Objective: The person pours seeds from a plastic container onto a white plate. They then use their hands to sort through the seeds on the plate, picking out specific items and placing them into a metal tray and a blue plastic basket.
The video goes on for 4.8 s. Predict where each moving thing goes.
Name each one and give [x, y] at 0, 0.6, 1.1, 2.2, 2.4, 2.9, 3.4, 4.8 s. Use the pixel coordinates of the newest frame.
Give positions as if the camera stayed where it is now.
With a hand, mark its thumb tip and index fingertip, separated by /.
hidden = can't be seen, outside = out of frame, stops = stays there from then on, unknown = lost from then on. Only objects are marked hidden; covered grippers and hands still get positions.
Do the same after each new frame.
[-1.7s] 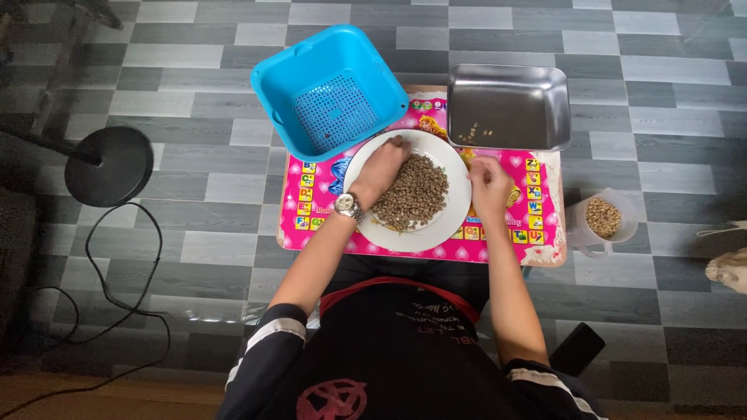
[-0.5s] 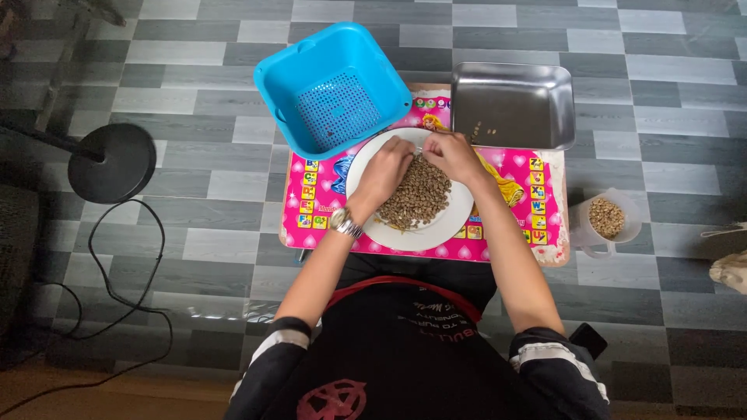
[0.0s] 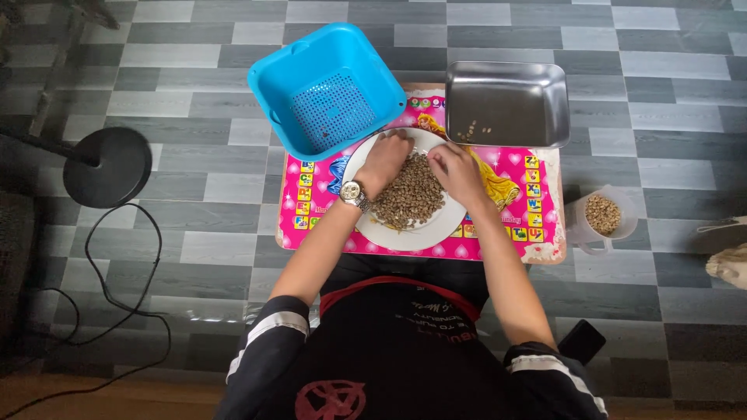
left hand: [401, 148]/[409, 148] [405, 145]/[410, 142] [400, 155]/[404, 150] [392, 142]/[397, 133] [347, 122]/[349, 112] [368, 181]/[370, 180] [348, 184]/[348, 186] [362, 186]/[360, 184]
right hand: [431, 163]/[430, 160] [430, 164]/[431, 162] [430, 164]/[429, 159] [423, 173]/[413, 160] [422, 171]/[414, 163] [419, 165]/[416, 163] [479, 125]/[472, 119] [411, 173]/[406, 166]

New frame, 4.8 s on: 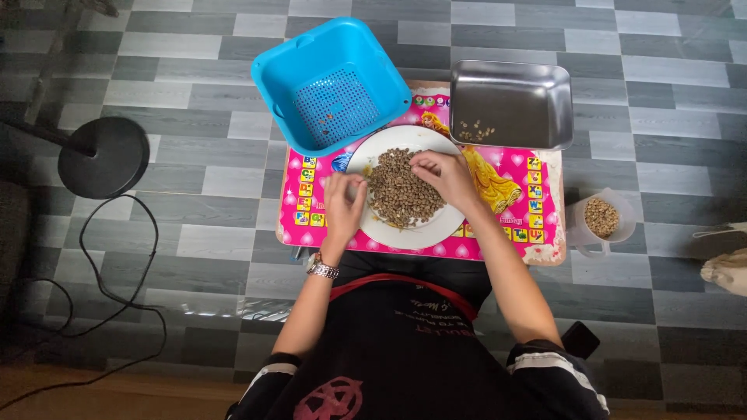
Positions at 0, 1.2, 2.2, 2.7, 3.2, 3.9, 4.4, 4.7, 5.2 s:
left hand: [366, 183]/[364, 181] [420, 179]/[417, 177] [424, 173]/[416, 163] [422, 162]/[423, 159] [415, 175]/[424, 172] [435, 228]/[438, 221] [418, 196]/[417, 191] [340, 129]/[342, 128] [375, 165]/[376, 163]
right hand: [415, 171]/[411, 163] [426, 176]/[425, 172] [449, 161]/[454, 164] [464, 165]/[466, 167] stops

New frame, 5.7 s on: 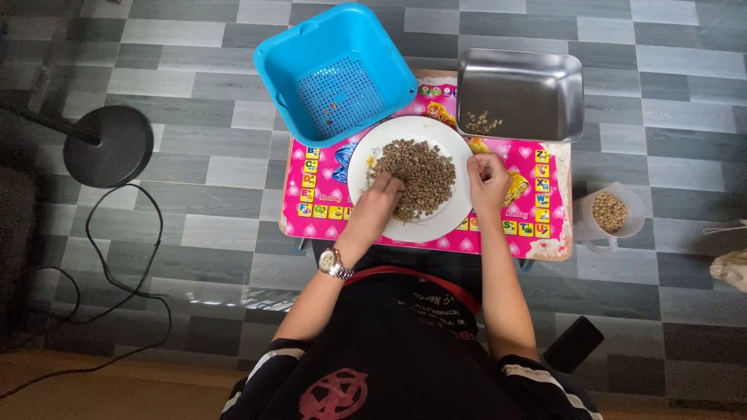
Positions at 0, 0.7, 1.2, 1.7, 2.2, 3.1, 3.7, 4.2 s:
left hand: [401, 197]/[402, 190] [415, 202]/[419, 198] [384, 180]/[387, 174] [381, 182]/[381, 171] [380, 175]/[380, 174] [386, 181]/[382, 177] [371, 178]/[380, 170] [385, 199]/[384, 191]

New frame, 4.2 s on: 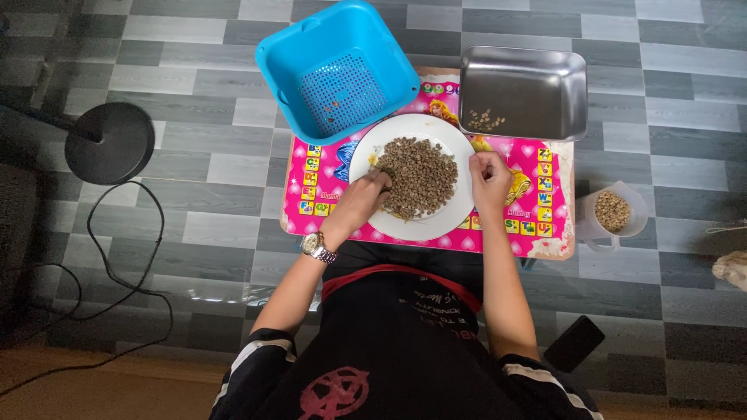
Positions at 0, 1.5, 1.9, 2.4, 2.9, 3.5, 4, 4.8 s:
small handful of dark seeds: hidden hidden hidden hidden hidden [396, 185] [388, 167] [395, 172]
left hand: [389, 195]/[388, 187] [367, 168]/[377, 166] [373, 177]/[373, 188] [393, 210]/[391, 203] [400, 198]/[398, 196] [385, 163]/[405, 168] [387, 156]/[401, 140] [388, 164]/[407, 142]
right hand: [474, 157]/[474, 159] [449, 167]/[449, 169] [395, 203]/[399, 201] [417, 201]/[420, 195] [451, 184]/[447, 179] [402, 183]/[403, 180] [442, 180]/[440, 181] [407, 173]/[411, 172]

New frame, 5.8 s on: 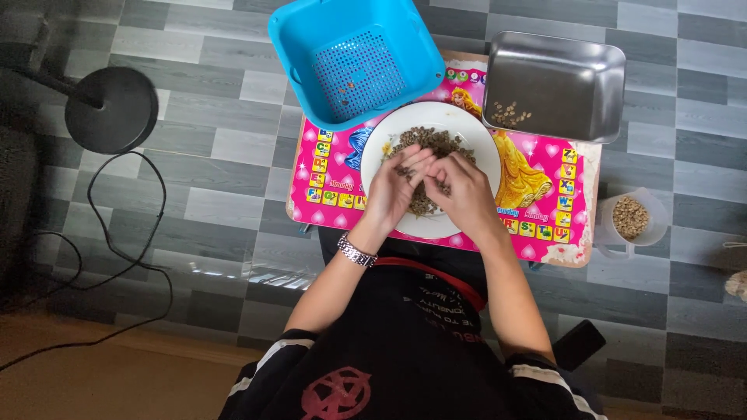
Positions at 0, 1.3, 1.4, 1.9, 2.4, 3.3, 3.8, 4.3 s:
small handful of dark seeds: [405, 171] [348, 91] stops
left hand: [399, 156]/[420, 144] [384, 155]/[388, 152] [390, 167]/[394, 161] [386, 169]/[390, 166] [386, 171]/[390, 170] stops
right hand: [428, 177]/[434, 177] [513, 128]/[515, 128] [475, 156]/[475, 152] [435, 169]/[433, 167] [457, 154]/[457, 148] [486, 129]/[483, 118] [432, 162]/[431, 160] [460, 138]/[458, 131]

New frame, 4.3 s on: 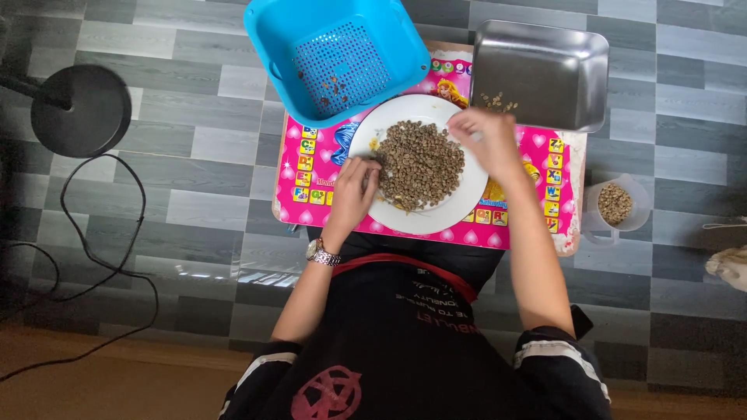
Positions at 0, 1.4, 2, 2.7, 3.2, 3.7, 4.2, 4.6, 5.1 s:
right hand: [450, 133]/[448, 126] [416, 155]/[412, 152] [502, 98]/[496, 89] [414, 164]/[409, 155] [455, 130]/[451, 126] [505, 101]/[500, 87] [417, 170]/[409, 157] [430, 151]/[423, 151] [500, 105]/[500, 97]

